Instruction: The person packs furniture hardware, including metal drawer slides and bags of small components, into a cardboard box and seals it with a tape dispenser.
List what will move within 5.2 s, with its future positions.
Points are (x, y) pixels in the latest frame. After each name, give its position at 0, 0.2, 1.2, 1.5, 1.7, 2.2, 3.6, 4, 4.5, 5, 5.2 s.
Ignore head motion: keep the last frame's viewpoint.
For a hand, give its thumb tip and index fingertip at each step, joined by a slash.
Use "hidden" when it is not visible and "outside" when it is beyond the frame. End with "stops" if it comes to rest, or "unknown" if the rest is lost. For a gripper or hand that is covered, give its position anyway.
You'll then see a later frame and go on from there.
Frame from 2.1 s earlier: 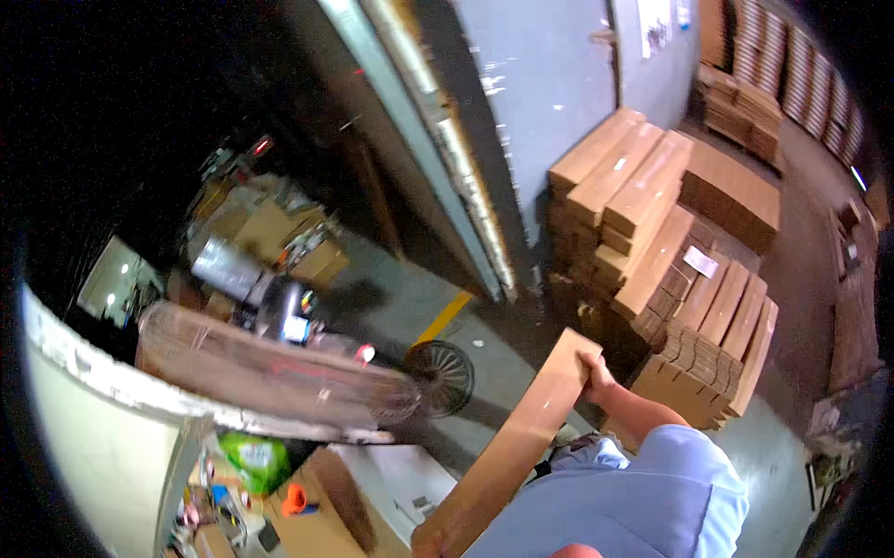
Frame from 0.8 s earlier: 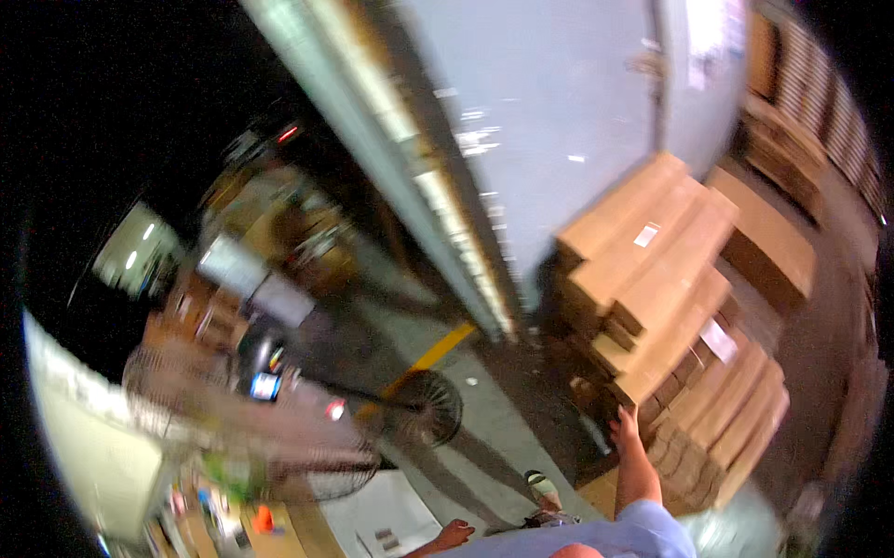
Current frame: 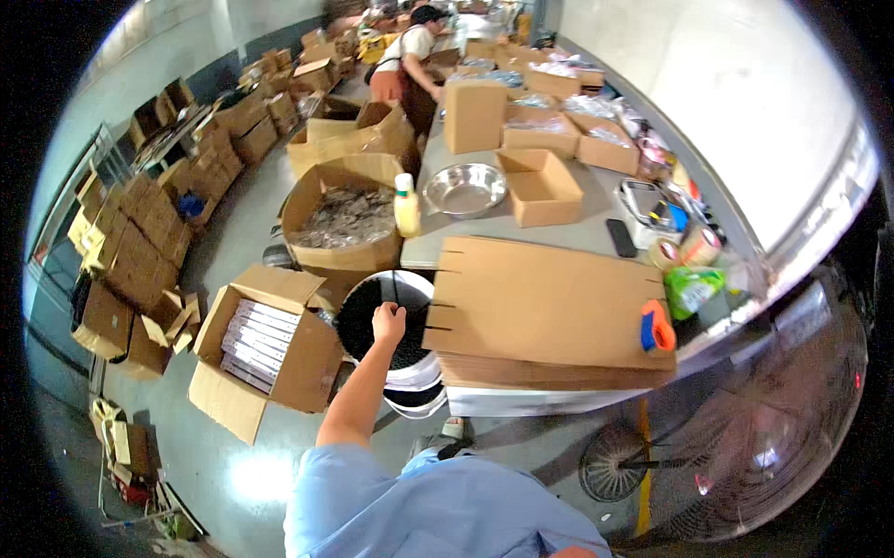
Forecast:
bundle of black rods: hidden hidden (384, 295) (379, 294) (374, 295) (350, 247) (535, 288) (542, 283) stops
white metal drawer slides: hidden hidden hidden hidden hidden hidden (235, 383) (324, 245) (520, 291) (519, 288) (514, 285)
orange and blue tape dispenser: (657, 329) (657, 329) (657, 329) (657, 329) (657, 329) (657, 329) (657, 329) (657, 329) (657, 328) (608, 259) (573, 238)
left hand: (402, 308)/(396, 307) (388, 308)/(372, 306) (397, 301)/(381, 304) (390, 299)/(383, 303) (383, 296)/(379, 306) (323, 235)/(341, 254) (243, 391)/(247, 396) (334, 298)/(331, 300) (492, 309)/(502, 288) (496, 312)/(501, 290) (497, 277)/(498, 259)
right hand: (575, 508)/(572, 510) (559, 481)/(557, 484) (565, 442)/(564, 448) (566, 441)/(565, 447) (566, 436)/(565, 442) (545, 344)/(545, 334) (551, 314)/(564, 287) (583, 316)/(598, 297) (622, 326)/(635, 306) (605, 277)/(603, 270) (579, 256)/(575, 256)

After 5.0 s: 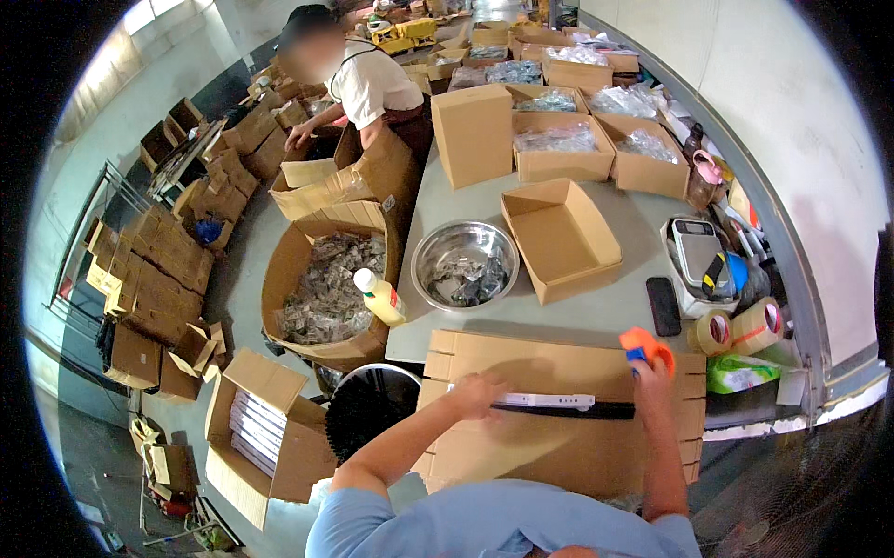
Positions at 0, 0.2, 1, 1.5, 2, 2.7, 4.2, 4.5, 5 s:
orange and blue tape dispenser: (647, 354) (608, 316) stops
clear bag of metal brackets: hidden hidden (463, 231) (497, 419) (498, 447) (515, 447) (537, 437) (537, 437) (531, 427)
bag of black casters: hidden (483, 278) (457, 250) (461, 425) (472, 459) (493, 445) (579, 470) (629, 426) (637, 427)
bag of black casters: (472, 286) (472, 286) (472, 286) (450, 286) (505, 311) hidden (609, 419) stops
left hand: (500, 417)/(510, 387) (504, 376)/(507, 352) (465, 254)/(454, 245) (443, 412)/(465, 403) (464, 446)/(477, 440) (489, 433)/(500, 426) (498, 366)/(494, 359) (470, 296)/(465, 279) (473, 280)/(471, 251)
right hand: (639, 374)/(638, 364) (613, 338)/(608, 338) (499, 262)/(498, 260) (461, 297)/(460, 282) (516, 325)/(513, 300) (578, 428)/(604, 399) (587, 484)/(585, 449) (638, 436)/(654, 417) (524, 454)/(523, 429)

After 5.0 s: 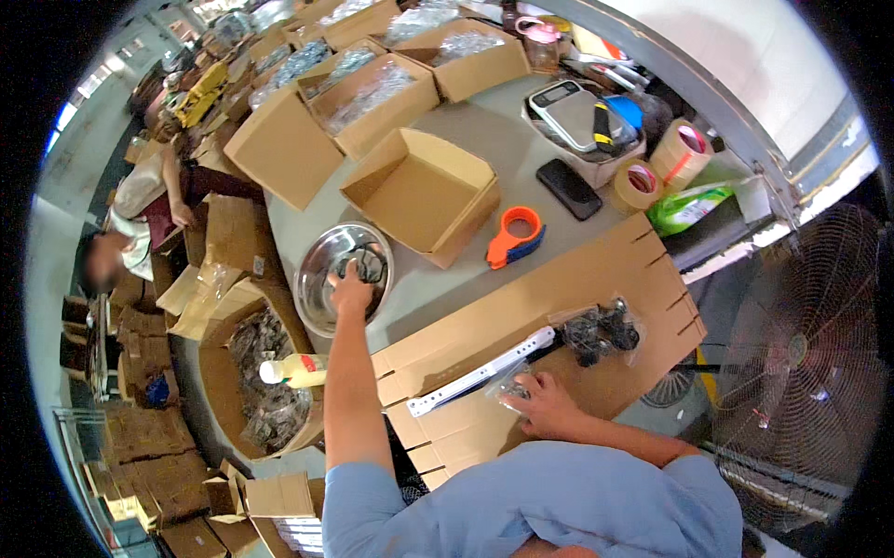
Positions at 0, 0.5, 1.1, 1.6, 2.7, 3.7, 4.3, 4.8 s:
clear bag of metal brackets: (514, 389) (523, 412) (541, 408) stops
bag of black casters: (365, 266) (336, 292) (548, 371) (635, 294) (646, 301) stops
black curved metal handle: (369, 259) (323, 271) (466, 392) (496, 426) hidden hidden hidden hidden
black curved metal handle: hidden hidden hidden hidden hidden hidden (325, 266) (350, 253)
left hand: (370, 286)/(351, 260) (346, 299)/(324, 276) (493, 400)/(500, 391) (494, 410)/(499, 400) (516, 428)/(502, 402) (411, 341)/(391, 331) (344, 279)/(345, 287) (373, 255)/(348, 263)
right hand: (525, 418)/(508, 398) (536, 420)/(524, 409) (543, 393)/(560, 339) (636, 300)/(656, 280) (608, 312)/(611, 305) (546, 398)/(541, 387) (554, 391)/(555, 384) (560, 397)/(560, 390)

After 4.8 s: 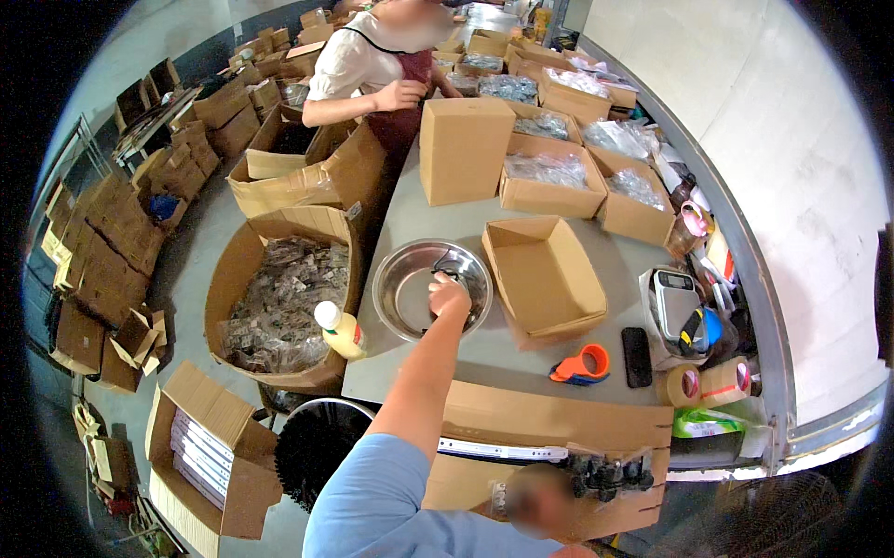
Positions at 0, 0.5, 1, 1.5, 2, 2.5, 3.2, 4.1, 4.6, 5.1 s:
black curved metal handle: hidden hidden (528, 471) (506, 515) (540, 488) hidden hidden hidden hidden hidden
black curved metal handle: (444, 272) (456, 312) (520, 464) (499, 495) (542, 488) hidden hidden hidden hidden hidden
stainless steel bowl: (432, 290) (432, 290) (432, 290) (432, 290) (432, 290) (432, 290) (432, 290) (496, 405) (540, 457) (504, 335)
clear bags of screws and dowels: hidden hidden hidden hidden hidden (444, 307) (444, 307) (496, 418) (478, 470) (482, 469)
left hand: (461, 289)/(434, 277) (463, 303)/(466, 304) (516, 482)/(522, 482) (509, 499)/(520, 496) (536, 501)/(548, 497) (487, 528)/(522, 486) (512, 514)/(533, 486) (517, 517)/(520, 507) (512, 514)/(516, 500) (508, 515)/(514, 500)
right hand: (522, 504)/(527, 498) (524, 498)/(529, 494) (513, 500)/(505, 488) (532, 505)/(520, 504) (538, 513)/(530, 505) (603, 474)/(611, 464) (479, 347)/(477, 347) (549, 424)/(546, 411) (598, 459)/(607, 429) (543, 371)/(537, 357)

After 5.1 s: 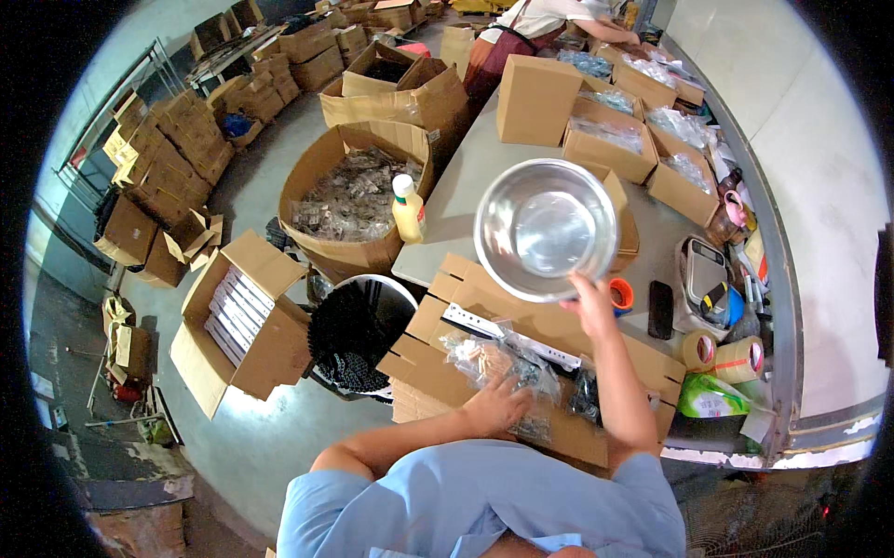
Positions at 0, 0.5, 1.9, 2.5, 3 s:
stainless steel bowl: (546, 230) (509, 228) stops
slotted cardboard box blank: (528, 368) (528, 368) (564, 348) (562, 350) (569, 361)
left hand: (511, 416)/(522, 404) (525, 377)/(548, 356) (520, 355)/(542, 334) (493, 363)/(527, 334) (542, 402)/(571, 374)
right hand: (574, 276)/(571, 268) (555, 277)/(557, 286) (562, 376)/(576, 345) (578, 417)/(596, 366) (589, 420)/(617, 370)

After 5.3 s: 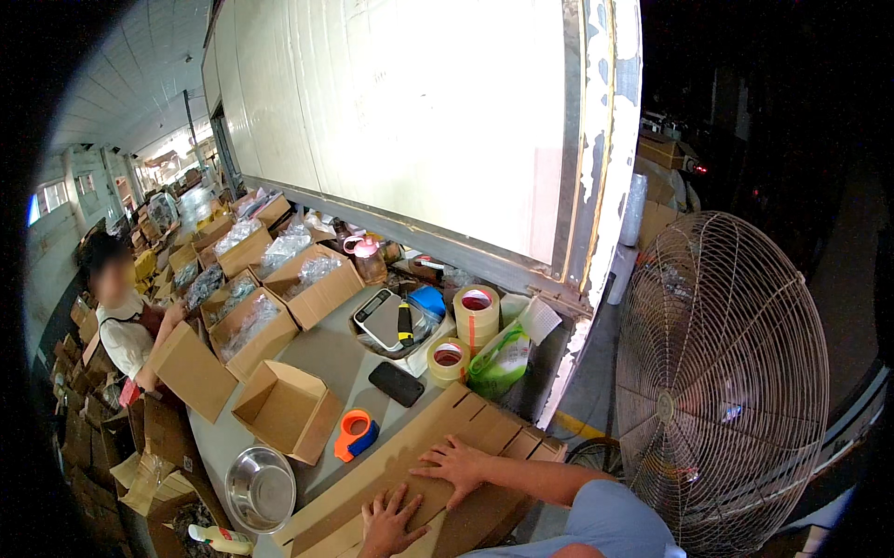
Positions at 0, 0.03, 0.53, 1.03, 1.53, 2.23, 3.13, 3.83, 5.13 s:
orange and blue tape dispenser: (356, 435) (356, 435) (356, 435) (359, 433) (439, 428) (572, 537) (436, 429) (470, 464) (504, 548)
slotted cardboard box blank: (412, 481) (412, 481) (399, 495) (386, 508) (398, 513) (401, 502) (396, 517) (396, 506) (397, 498)
left hand: (433, 530)/(422, 498) (433, 530)/(422, 499) (430, 526)/(422, 496) (438, 526)/(429, 496) (468, 492)/(456, 463) (459, 484)/(443, 457) (461, 490)/(447, 463) (455, 487)/(444, 460) (452, 486)/(435, 456)

